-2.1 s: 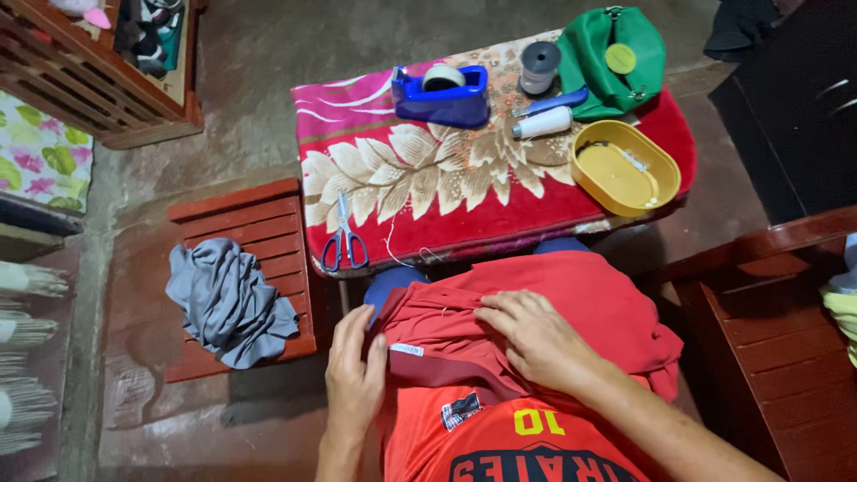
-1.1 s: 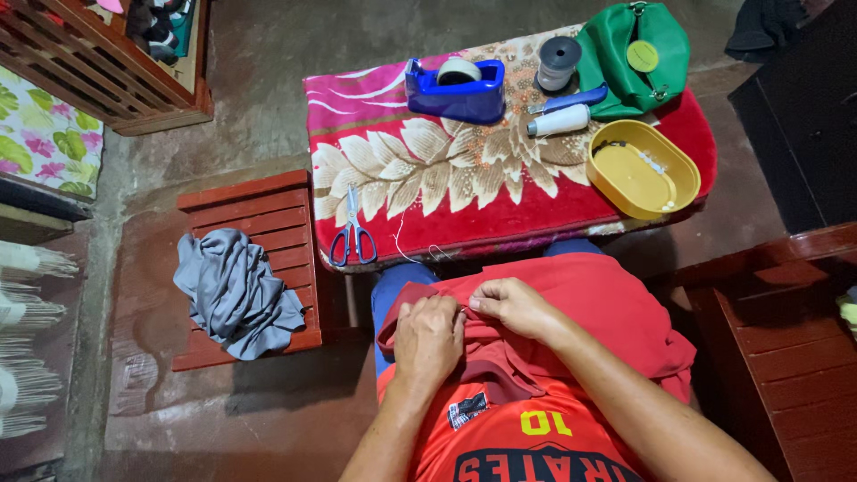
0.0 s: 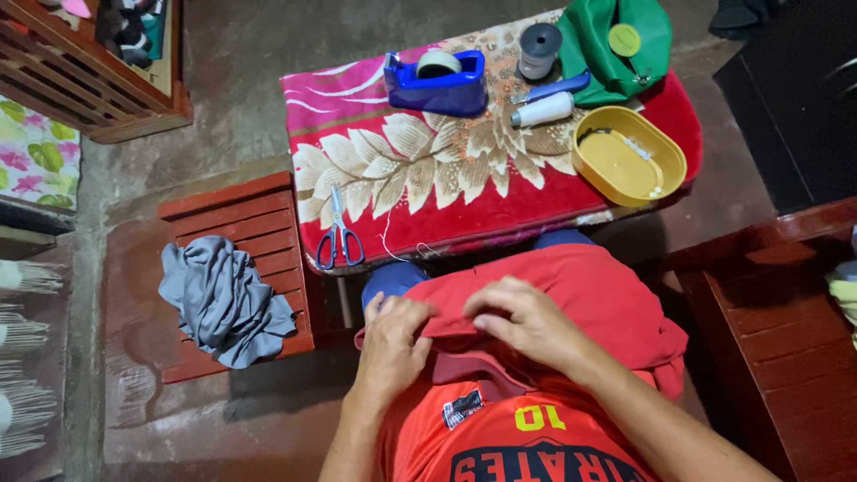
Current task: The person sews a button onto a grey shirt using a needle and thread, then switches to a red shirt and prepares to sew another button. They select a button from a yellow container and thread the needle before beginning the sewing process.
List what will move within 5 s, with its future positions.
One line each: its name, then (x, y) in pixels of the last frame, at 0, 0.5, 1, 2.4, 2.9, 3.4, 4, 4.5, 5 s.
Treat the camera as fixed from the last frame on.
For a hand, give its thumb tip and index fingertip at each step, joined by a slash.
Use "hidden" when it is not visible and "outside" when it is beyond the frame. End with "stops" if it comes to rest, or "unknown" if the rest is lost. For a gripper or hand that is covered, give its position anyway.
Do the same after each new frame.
red collared shirt: (536, 315) (536, 311) (540, 315) (449, 381) (482, 363) (479, 353) (479, 342) (485, 340) (495, 325)
left hand: (428, 338)/(429, 300) (427, 351)/(431, 333) (466, 342)/(475, 336) outside/(445, 459) (431, 341)/(426, 323) (390, 314)/(389, 301) (442, 339)/(437, 319) (421, 319)/(421, 312) (454, 283)/(456, 274)
right hand: (476, 324)/(469, 310) (514, 364)/(523, 340) (552, 358)/(531, 336) (609, 294)/(580, 276) (601, 319)/(593, 295) (653, 289)/(646, 274) (527, 375)/(536, 376) (584, 285)/(594, 285) (585, 251)/(586, 235)

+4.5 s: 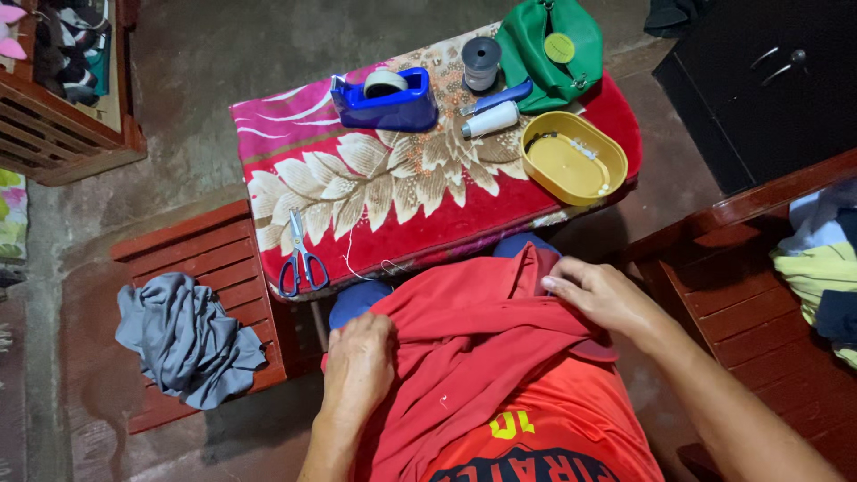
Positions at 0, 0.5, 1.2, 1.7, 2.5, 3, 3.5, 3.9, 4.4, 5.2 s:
red collared shirt: (455, 351) (464, 335) (442, 296) (433, 293) (433, 287) (391, 295) (420, 311) (442, 285) (453, 273) (458, 269)
yellow oval button container: (573, 158) (573, 158) (573, 158) (573, 158) (573, 158) (573, 158) (573, 158) (573, 158) (571, 154) (554, 164)
left hand: (389, 338)/(389, 331) (419, 298)/(420, 289) (380, 237)/(381, 230) (393, 233)/(391, 229) (415, 241)/(411, 239) (470, 272)/(478, 269) (493, 349)/(534, 344) (438, 249)/(438, 212) (435, 253)/(437, 220) (438, 255)/(439, 222)
right hand: (544, 285)/(555, 284) (543, 252)/(542, 236) (522, 168)/(517, 153) (476, 209)/(478, 203) (482, 231)/(480, 217) (473, 233)/(474, 219) (486, 237)/(485, 220) (484, 232)/(484, 214) (556, 209)/(571, 183) (529, 214)/(538, 188)

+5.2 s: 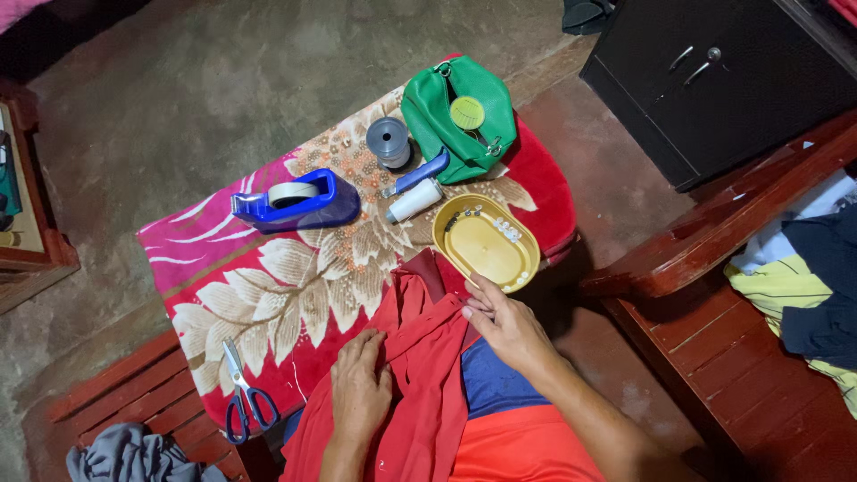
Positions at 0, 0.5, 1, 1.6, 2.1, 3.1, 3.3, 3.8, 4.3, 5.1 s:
left hand: (384, 370)/(379, 332) (385, 369)/(379, 332) (389, 362)/(381, 327) (406, 345)/(405, 314) (400, 345)/(394, 315) stops
right hand: (468, 313)/(474, 275) (487, 308)/(491, 271) (481, 306)/(478, 287) (481, 320)/(479, 307) (481, 302)/(480, 291) (449, 247)/(451, 213) (447, 248)/(443, 221) (460, 239)/(463, 212) (428, 289)/(436, 245) (442, 326)/(444, 312)

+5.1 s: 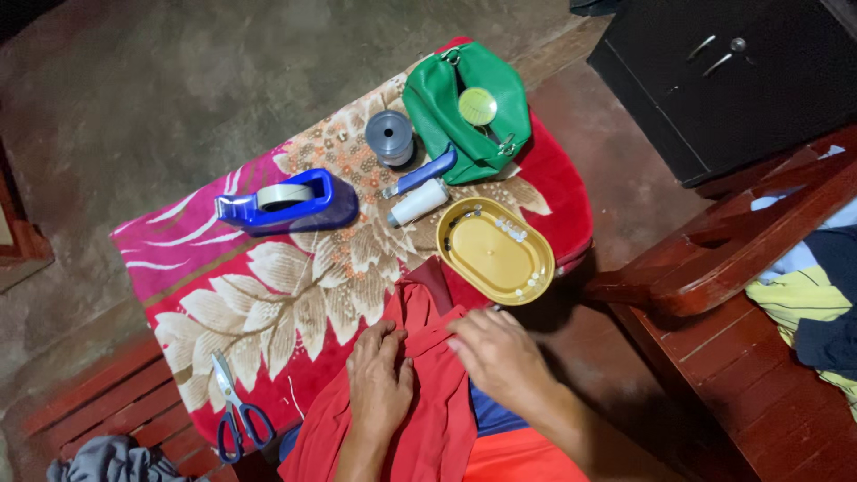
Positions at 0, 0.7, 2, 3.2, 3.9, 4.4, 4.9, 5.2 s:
red collared shirt: (418, 391) (423, 406) (507, 412) (462, 418) (442, 416) (439, 410) (447, 408) (409, 414)
yellow oval button container: (495, 250) (495, 250) (495, 250) (495, 250) (487, 250) (482, 246) stops
left hand: (407, 363)/(400, 332) (408, 362)/(401, 332) (416, 361)/(406, 314) (416, 338)/(389, 283) (415, 338)/(399, 294) (415, 339)/(402, 297) (417, 309)/(412, 281) (450, 283)/(431, 271)
right hand: (454, 344)/(456, 328) (476, 353)/(480, 349) (490, 367)/(491, 329) (515, 315)/(516, 295) (537, 266)/(538, 249) (530, 266)/(531, 259) (524, 270)/(525, 263) (519, 275)/(523, 266)

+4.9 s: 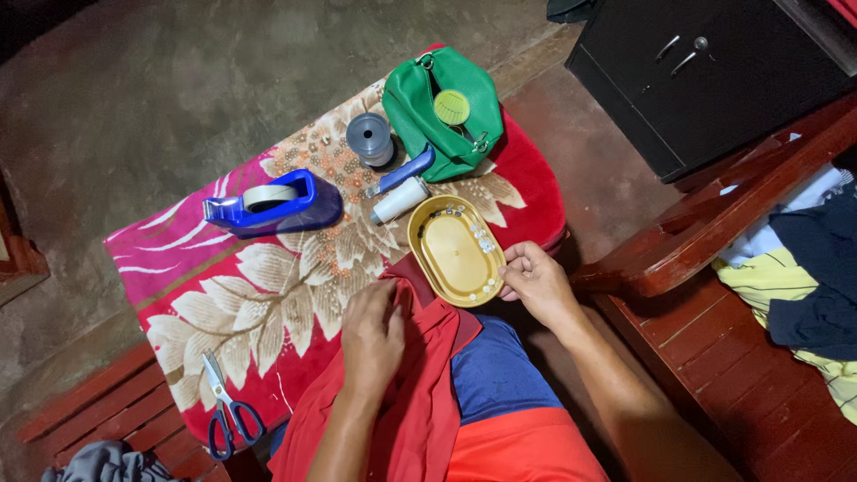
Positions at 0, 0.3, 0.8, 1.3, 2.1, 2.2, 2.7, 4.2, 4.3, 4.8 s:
red collared shirt: (404, 388) (359, 400) stops
yellow oval button container: (457, 250) (456, 246) (456, 258) (459, 310) (447, 327) (445, 327) (453, 329) (424, 296) (425, 297) (406, 311)
left hand: (397, 308)/(391, 281) (428, 282)/(410, 272) (416, 284)/(411, 266) (431, 326)/(428, 297) (371, 318)/(362, 287) (363, 312)/(358, 293) (375, 317)/(381, 301) (384, 320)/(369, 292) (375, 315)/(356, 287) (431, 305)/(425, 260)
right hand: (502, 268)/(503, 260) (497, 273)/(502, 264) (506, 263)/(505, 255) (484, 273)/(472, 263) (448, 275)/(434, 274) (448, 274)/(434, 275) (451, 272)/(438, 274) (465, 271)/(456, 253) (463, 275)/(454, 253) (446, 292)/(436, 266)

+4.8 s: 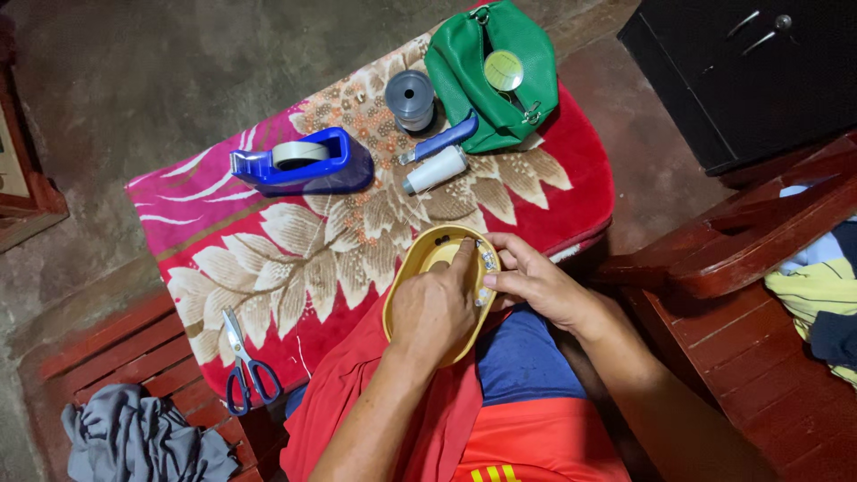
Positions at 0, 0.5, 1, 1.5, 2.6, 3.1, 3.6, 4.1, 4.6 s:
yellow oval button container: (442, 291) (447, 291) (449, 285) (450, 284) (459, 337) (458, 328) (496, 225) (504, 210) (493, 261)
left hand: (468, 286)/(467, 237) (476, 287)/(466, 236) (479, 300)/(475, 249) (466, 291)/(463, 239) (392, 300)/(401, 285) (381, 300)/(388, 278) (381, 314)/(383, 297) (400, 324)/(403, 308) (417, 307)/(425, 283)
right hand: (486, 274)/(475, 245) (495, 281)/(481, 245) (498, 281)/(484, 245) (499, 277)/(486, 241) (521, 293)/(495, 265) (524, 291)/(501, 253) (548, 217)/(540, 199) (556, 206)/(552, 186) (543, 230)/(529, 213)

